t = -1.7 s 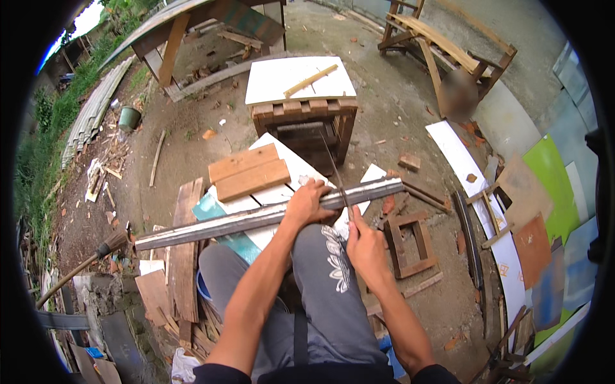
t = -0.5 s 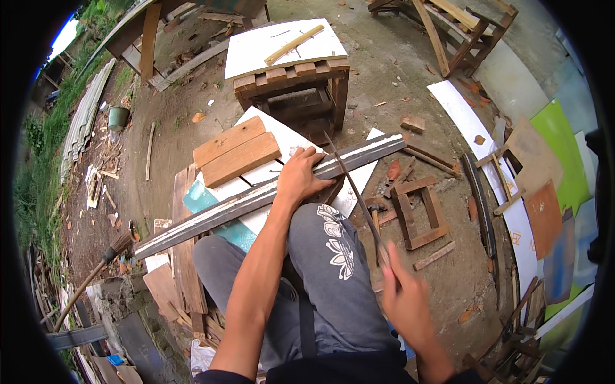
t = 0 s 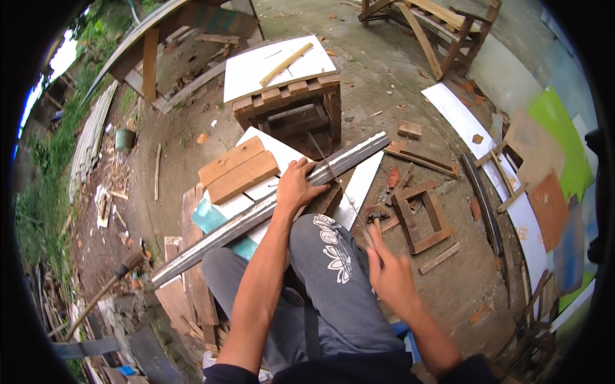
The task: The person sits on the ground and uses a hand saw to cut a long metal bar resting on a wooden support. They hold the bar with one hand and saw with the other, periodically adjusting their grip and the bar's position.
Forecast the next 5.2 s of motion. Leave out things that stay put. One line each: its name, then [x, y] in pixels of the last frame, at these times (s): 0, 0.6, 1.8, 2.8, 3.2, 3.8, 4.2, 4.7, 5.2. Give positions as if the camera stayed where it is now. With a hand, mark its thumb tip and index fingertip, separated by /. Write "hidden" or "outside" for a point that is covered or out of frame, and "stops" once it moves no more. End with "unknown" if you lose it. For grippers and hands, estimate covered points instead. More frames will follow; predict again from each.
hand saw with wooden handle: [348, 199] [352, 196] [347, 193] [352, 172] [322, 183] [170, 199] [327, 202] [379, 195] [374, 182]
long grey bar with white stripe: [270, 206] [270, 207] [271, 205] [266, 205] [254, 210] [254, 210] [254, 210] [265, 204] [268, 207]
left hand: [326, 188]/[316, 166] [328, 187]/[317, 165] [325, 185]/[312, 164] [326, 187]/[311, 164] [272, 138]/[273, 128] [143, 176]/[149, 150] [226, 170]/[234, 169] [317, 190]/[308, 161] [332, 176]/[313, 159]
right hand: [372, 254]/[376, 229] [382, 251]/[383, 230] [376, 252]/[379, 230] [376, 234]/[395, 195] [383, 266]/[389, 230] [296, 287]/[247, 272] [362, 246]/[359, 210] [415, 269]/[422, 235] [406, 235]/[413, 204]

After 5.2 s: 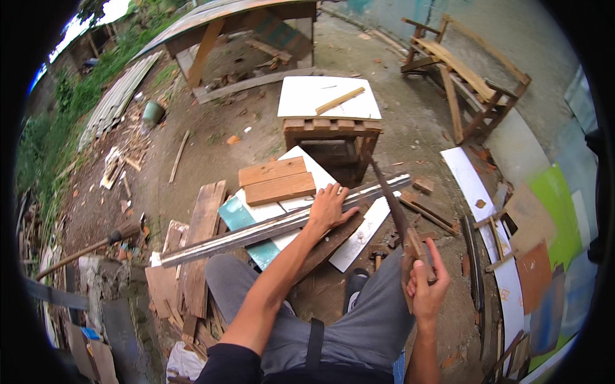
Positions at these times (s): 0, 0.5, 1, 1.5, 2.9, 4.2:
hand saw with wooden handle: [400, 219] [384, 196] [381, 198] [397, 248] [382, 237] [356, 197]
long grey bar with white stripe: [288, 222] [302, 229] [308, 240] [305, 250] stops
left hand: [355, 209]/[342, 190] [350, 188]/[343, 183] [332, 188]/[325, 179] [330, 201]/[324, 189] [341, 205]/[333, 197] [332, 205]/[326, 195]
right hand: [417, 264]/[425, 242] [401, 230]/[406, 221] [397, 224]/[400, 243] [440, 273]/[446, 284] [413, 272]/[413, 288] [365, 215]/[365, 229]

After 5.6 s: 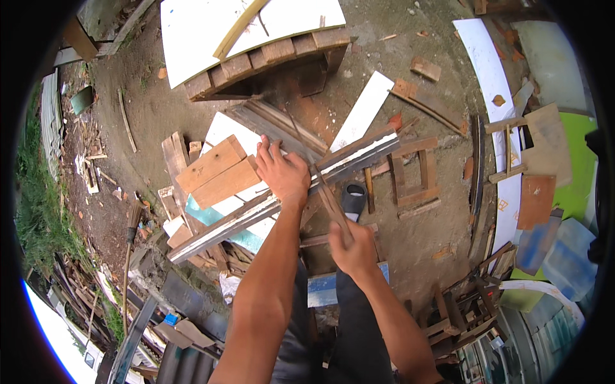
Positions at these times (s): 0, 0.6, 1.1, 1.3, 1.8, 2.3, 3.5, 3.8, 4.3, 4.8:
hand saw with wooden handle: [320, 180] [312, 165] [310, 154] [351, 256] [352, 254] [347, 237] [340, 175] [337, 174] [323, 169] [313, 150]
long grey bar with white stripe: [277, 202] [276, 201] [277, 202] [275, 201] [276, 201] [275, 197] [257, 213] [263, 211] [259, 212] [253, 185]
left hand: [288, 155]/[278, 141] [287, 155]/[277, 140] [292, 154]/[281, 139] [293, 154]/[282, 140] [291, 155]/[281, 140] [281, 148]/[270, 136] [275, 229]/[256, 214] [269, 232]/[251, 210] [261, 235]/[249, 217] [307, 169]/[290, 143]
right hand: [336, 238]/[338, 240] [322, 203]/[326, 211] [326, 203]/[333, 212] [361, 306]/[360, 298] [357, 305]/[358, 295] [362, 292]/[366, 290] [356, 236]/[351, 251] [352, 236]/[346, 249] [347, 221]/[350, 219] [335, 182]/[346, 171]

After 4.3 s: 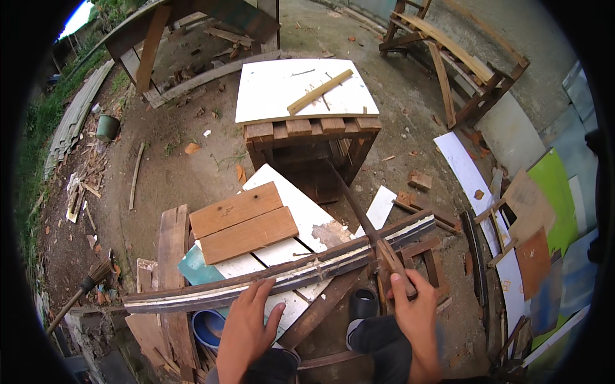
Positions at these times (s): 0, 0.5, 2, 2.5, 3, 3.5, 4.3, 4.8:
hand saw with wooden handle: [367, 225] [356, 208] [368, 220] [355, 231] [371, 271] [384, 302] [393, 316] [388, 307]
long grey bar with white stripe: [286, 276] [271, 263] [277, 282] [265, 285] [273, 288] [279, 290] [280, 289] [275, 280]
left hand: [282, 309]/[270, 282] [335, 250]/[322, 219] [350, 262]/[345, 233] [347, 244]/[336, 241] [336, 239]/[322, 226] [335, 244]/[326, 234] [346, 260]/[338, 246] [333, 264]/[324, 233]
right hand: [395, 277]/[395, 281] [374, 246]/[379, 243] [393, 268]/[391, 270] [374, 286]/[373, 288] [401, 316]/[404, 302] [416, 364]/[418, 343] [416, 364]/[420, 344] [410, 358]/[413, 338]

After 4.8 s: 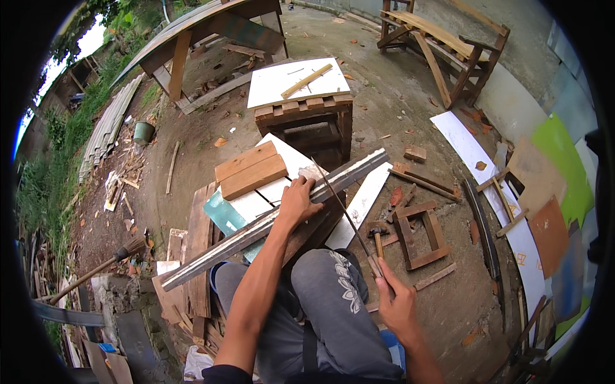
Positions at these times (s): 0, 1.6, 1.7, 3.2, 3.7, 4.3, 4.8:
hand saw with wooden handle: [350, 219] [342, 205] [347, 215] [329, 186] [332, 189] [347, 216] [353, 223]
left hand: [321, 206]/[313, 182] [328, 209]/[315, 186] [328, 209]/[315, 186] [326, 209]/[314, 184] [330, 207]/[319, 184] [331, 213]/[323, 190] [328, 210]/[322, 188]
right hand: [379, 278]/[381, 258] [364, 251]/[366, 229] [368, 261]/[371, 238] [350, 237]/[351, 217] [354, 237]/[356, 216] [365, 271]/[369, 248] [378, 285]/[398, 251]

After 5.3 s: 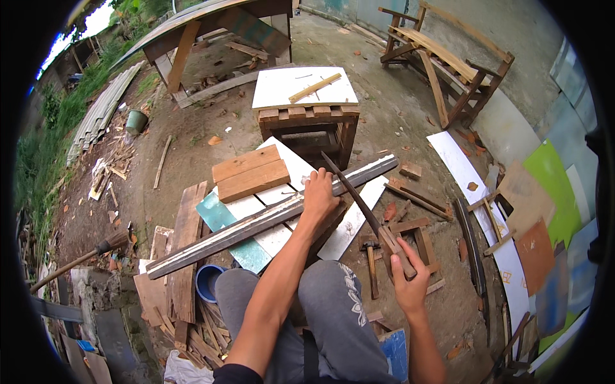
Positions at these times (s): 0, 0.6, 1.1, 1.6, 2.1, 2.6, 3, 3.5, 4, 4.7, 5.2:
hand saw with wooden handle: [367, 211] [370, 207] [371, 198] [356, 167] [355, 172] [363, 174] [373, 181] [355, 149] [333, 163] [382, 189] [386, 189]
long grey bar with white stripe: [274, 215] [268, 215] [268, 216] [255, 224] [295, 227] [298, 240] stops
left hand: [339, 199]/[330, 177] [308, 167]/[310, 165] [326, 178]/[317, 173] [330, 176]/[325, 176] [313, 175]/[296, 166] [311, 188]/[295, 178] stops
right hand: [394, 258]/[399, 241] [398, 250]/[400, 237] [397, 219]/[399, 208] [376, 152]/[382, 159] [386, 187]/[391, 186] [380, 184]/[386, 182] [393, 185]/[394, 185] [370, 156]/[374, 154] [345, 175]/[350, 177] [409, 194]/[411, 193] [421, 192]/[422, 190]

